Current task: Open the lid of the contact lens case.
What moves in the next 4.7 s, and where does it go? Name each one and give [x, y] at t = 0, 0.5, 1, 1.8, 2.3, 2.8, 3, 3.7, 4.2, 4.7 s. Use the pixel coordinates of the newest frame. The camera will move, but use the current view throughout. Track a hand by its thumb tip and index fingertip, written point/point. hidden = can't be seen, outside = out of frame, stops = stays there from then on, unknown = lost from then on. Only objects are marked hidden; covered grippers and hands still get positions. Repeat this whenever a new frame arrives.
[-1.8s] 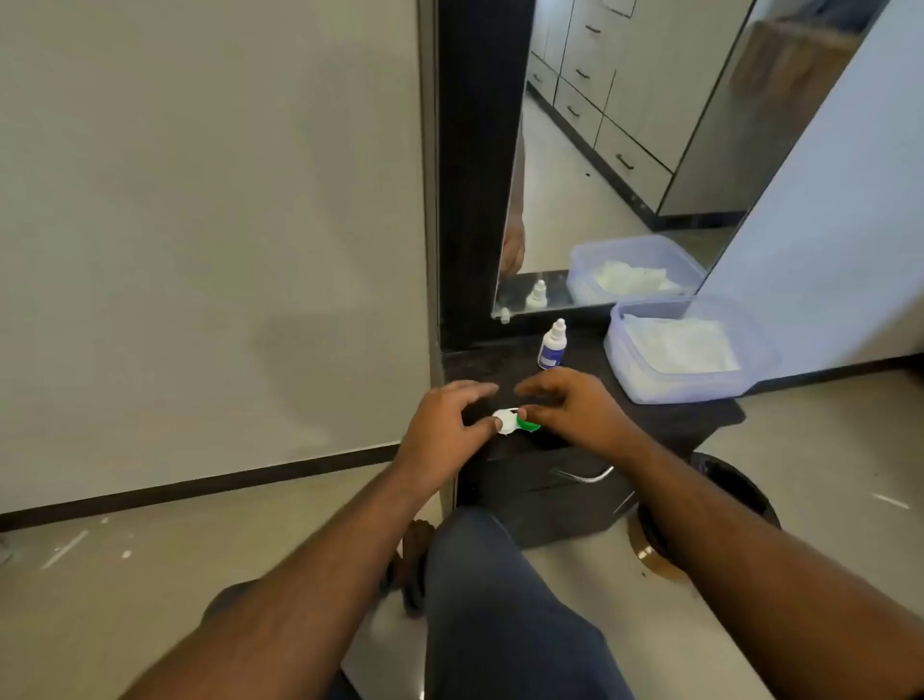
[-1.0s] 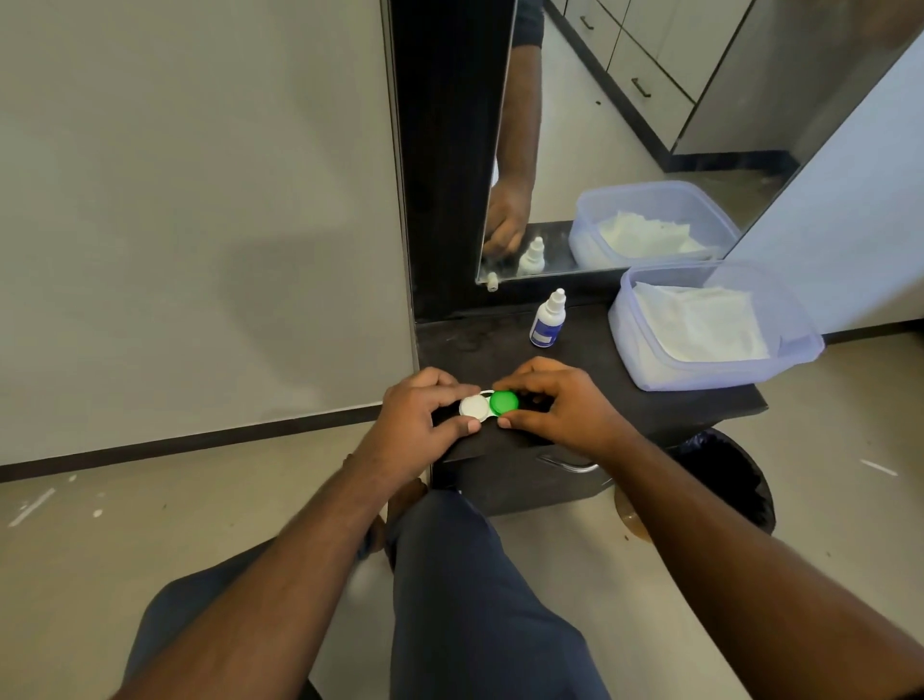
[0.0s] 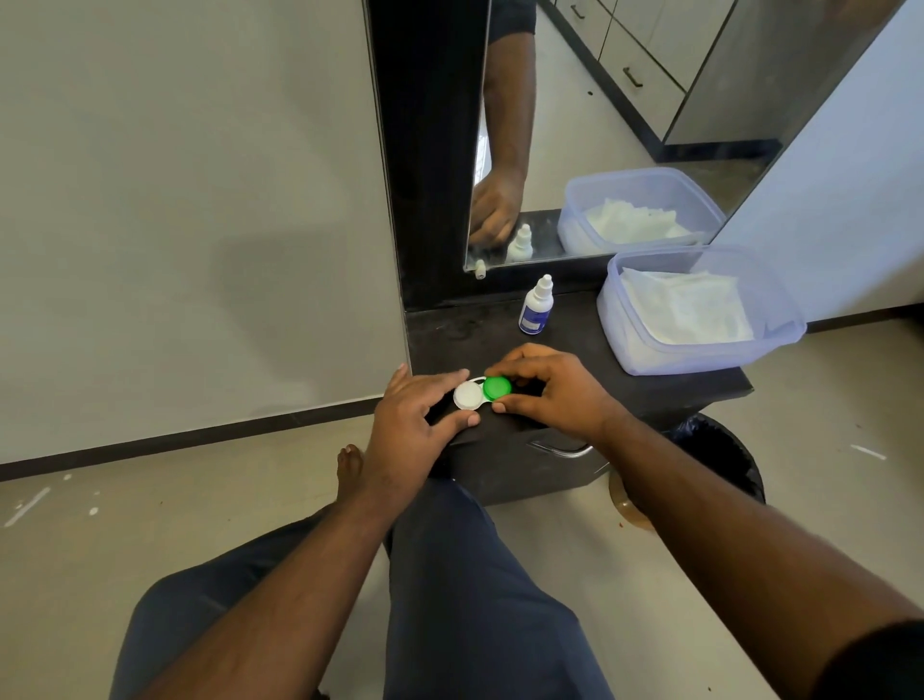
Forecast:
clear lens case lid: [468, 394] [466, 395] [468, 392] [460, 351] stops
green lens case lid: [497, 387] [495, 388] [496, 387] [495, 389] [495, 390] [494, 389] [494, 391] [495, 388] [495, 386] [502, 355]
left hand: [475, 415]/[463, 367] [466, 413]/[452, 379] [481, 411]/[476, 374] [472, 321]/[460, 319] [485, 413]/[472, 376] [476, 406]/[470, 372] stops
right hand: [496, 405]/[485, 371] [496, 404]/[484, 370] [496, 404]/[485, 370] [495, 405]/[484, 368] [495, 407]/[483, 368] [495, 406]/[486, 372] [495, 407]/[484, 374] [493, 408]/[488, 368] [495, 406]/[477, 359] [507, 339]/[500, 335]

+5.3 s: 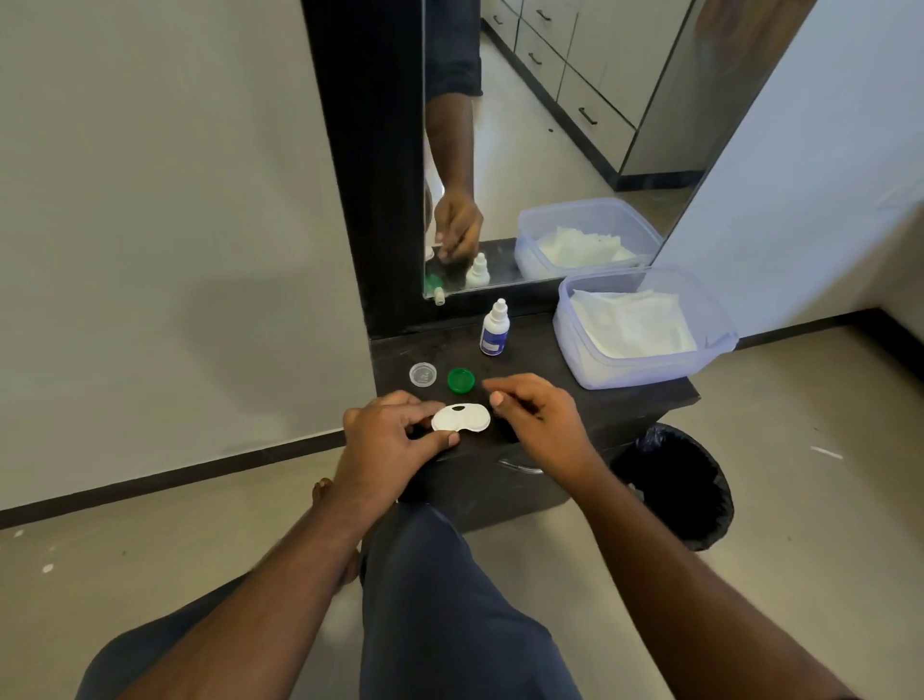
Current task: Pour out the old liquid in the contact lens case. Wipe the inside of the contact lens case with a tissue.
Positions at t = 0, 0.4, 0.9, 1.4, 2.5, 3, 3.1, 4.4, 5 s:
white contact lens case: [461, 419] [558, 426] [741, 426] [752, 457] [730, 451] hidden hidden [528, 427] [533, 410]
white tissue: [634, 322] [634, 322] [634, 322] [634, 322] [634, 322] [634, 322] [634, 322] [634, 322] [603, 322]
left hand: [459, 431]/[451, 395] [556, 449]/[551, 407] [715, 449]/[727, 410] [713, 430]/[727, 393] [698, 422]/[723, 396] [695, 422]/[719, 402] [697, 423]/[721, 403] [524, 418]/[518, 419] [529, 400]/[526, 401]
right hand: [496, 397]/[486, 381] [566, 447]/[567, 404] [741, 445]/[748, 419] [751, 475]/[762, 454] [733, 459]/[719, 439] [720, 440]/[705, 423] [723, 438]/[708, 422] [550, 445]/[545, 408] [615, 342]/[608, 334]

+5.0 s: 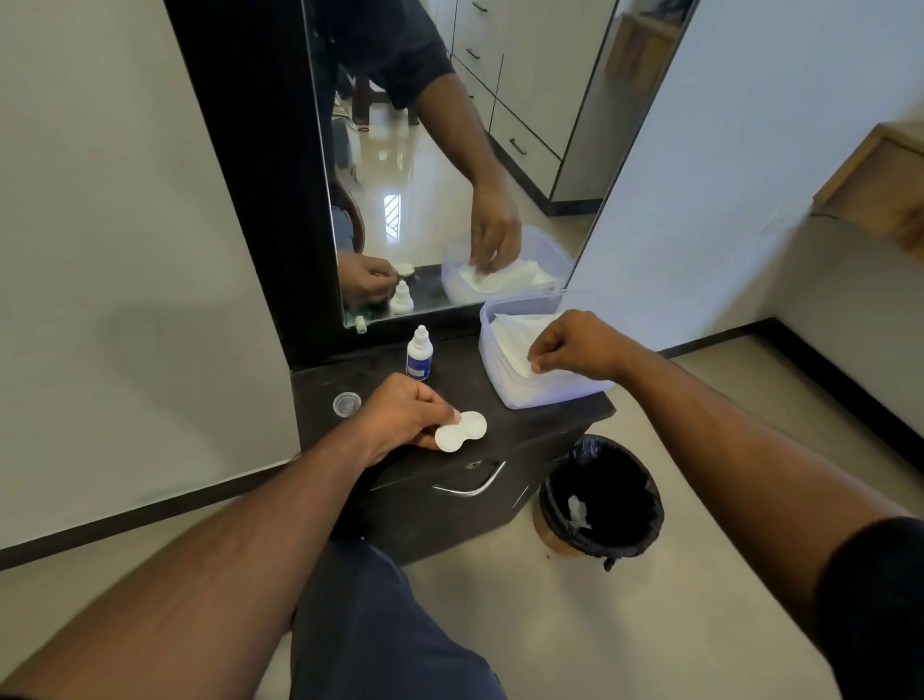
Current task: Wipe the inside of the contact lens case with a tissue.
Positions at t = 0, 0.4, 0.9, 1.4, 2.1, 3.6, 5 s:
white contact lens case: [461, 432] [462, 436] [447, 445] [431, 457] [422, 457] [422, 450] [420, 446]
white tissue: [524, 342] [525, 342] [541, 321] [488, 443] [420, 452] [418, 452] [457, 483]
left hand: [455, 422]/[454, 423] [460, 425]/[457, 426] [444, 433]/[440, 435] [424, 444]/[420, 449] [416, 440]/[416, 445] [413, 438]/[412, 447] [382, 461]/[395, 426]
right hand: [534, 362]/[528, 354] [528, 337]/[530, 315] [554, 285]/[555, 293] [500, 409]/[496, 395] [431, 492]/[423, 465] [428, 467]/[408, 452] [431, 453]/[415, 438]

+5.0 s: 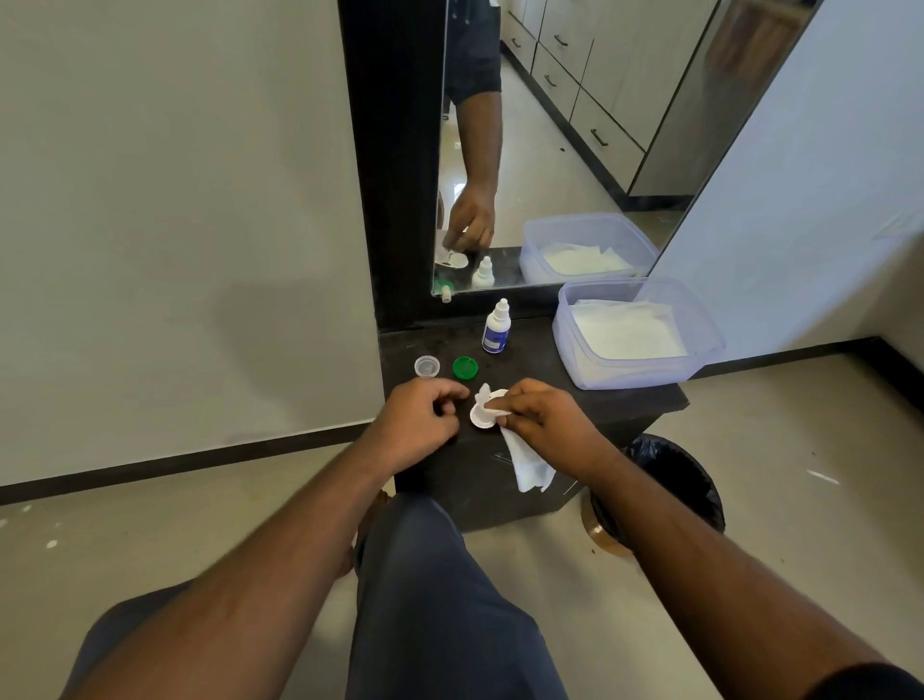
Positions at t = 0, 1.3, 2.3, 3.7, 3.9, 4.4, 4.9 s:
white tissue: [521, 450] [532, 446] [520, 441] [537, 430] [540, 434] [538, 447] [507, 412]
left hand: [455, 418]/[468, 389] [494, 417]/[487, 398] [494, 415]/[478, 403] [489, 420]/[480, 403] [489, 421]/[483, 387] [495, 416]/[492, 387] [494, 421]/[486, 399]
right hand: [501, 417]/[487, 402] [514, 431]/[491, 412] [496, 403]/[479, 406] [534, 391]/[525, 392] [525, 390]/[526, 396] [512, 415]/[501, 405] [540, 432]/[524, 416]

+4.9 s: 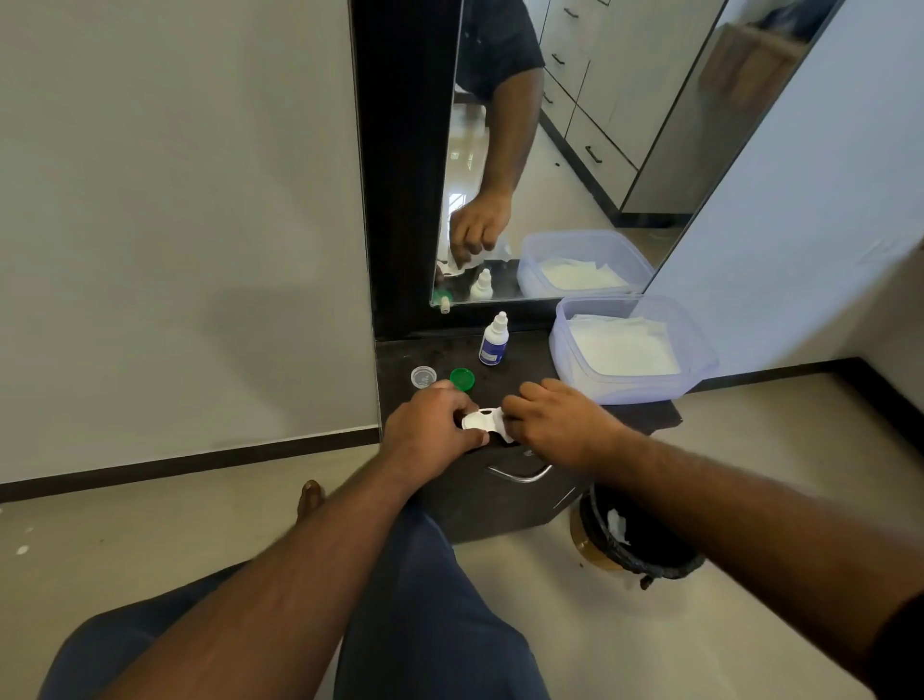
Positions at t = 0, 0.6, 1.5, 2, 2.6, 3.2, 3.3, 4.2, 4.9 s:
white tissue: [501, 427] [519, 439] [519, 474] [495, 419] [518, 469] [497, 446] [496, 449] [526, 434] [508, 453]
left hand: [489, 436]/[481, 414] [487, 436]/[475, 421] [492, 439]/[476, 422] [490, 437]/[474, 421] [491, 437]/[473, 422] [488, 433]/[473, 423] [487, 433]/[473, 422] [488, 437]/[475, 411] [476, 419]/[477, 419]
right hand: [534, 448]/[518, 432] [519, 393]/[521, 392] [500, 416]/[496, 416] [494, 434]/[491, 411] [502, 416]/[497, 422] [497, 427]/[488, 408] [492, 441]/[486, 408] [533, 407]/[530, 400] [502, 429]/[499, 416]

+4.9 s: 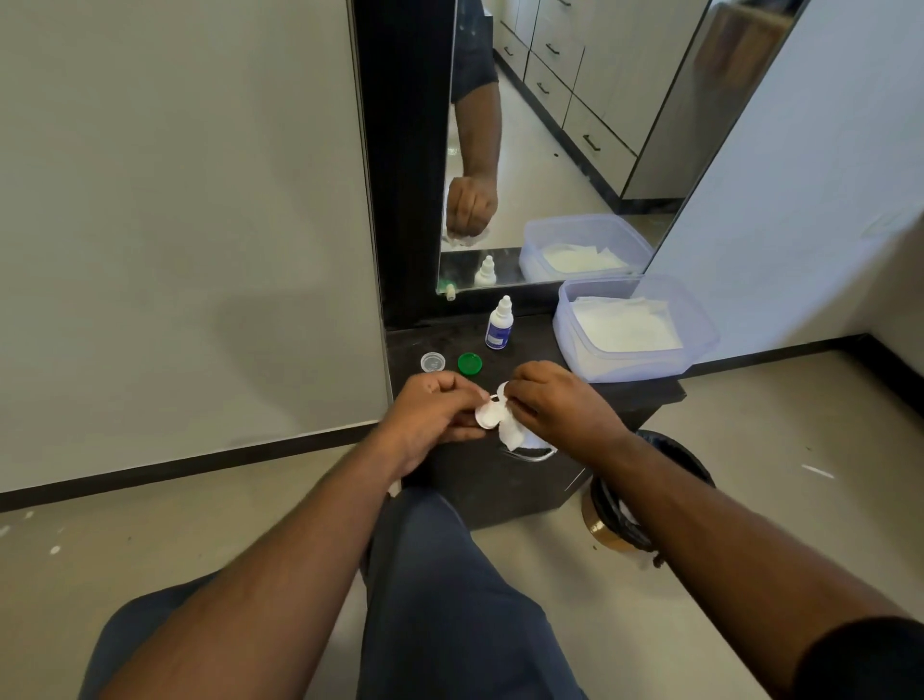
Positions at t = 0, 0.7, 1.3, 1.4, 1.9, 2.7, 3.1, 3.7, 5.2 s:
white contact lens case: [497, 407] [488, 420] [487, 425] [491, 425] [484, 429] [486, 428] [489, 427] [488, 428] [499, 416]
white tissue: [518, 430] [521, 446] [519, 449] [521, 449] [517, 451] [493, 465] [517, 447] [515, 473] [502, 468]
left hand: [487, 398]/[488, 398] [484, 404]/[489, 406] [484, 408]/[492, 410] [488, 410]/[492, 414] [480, 414]/[477, 415] [477, 414]/[477, 417] [478, 415]/[477, 419] [476, 416]/[479, 422] [482, 406]/[488, 413]
right hand: [512, 407]/[509, 396] [504, 401]/[507, 402] [510, 406]/[506, 408] [510, 409]/[504, 406] [499, 408]/[494, 408] [517, 423]/[509, 429] [518, 448]/[515, 426] [489, 426]/[493, 425] [496, 424]/[495, 411]

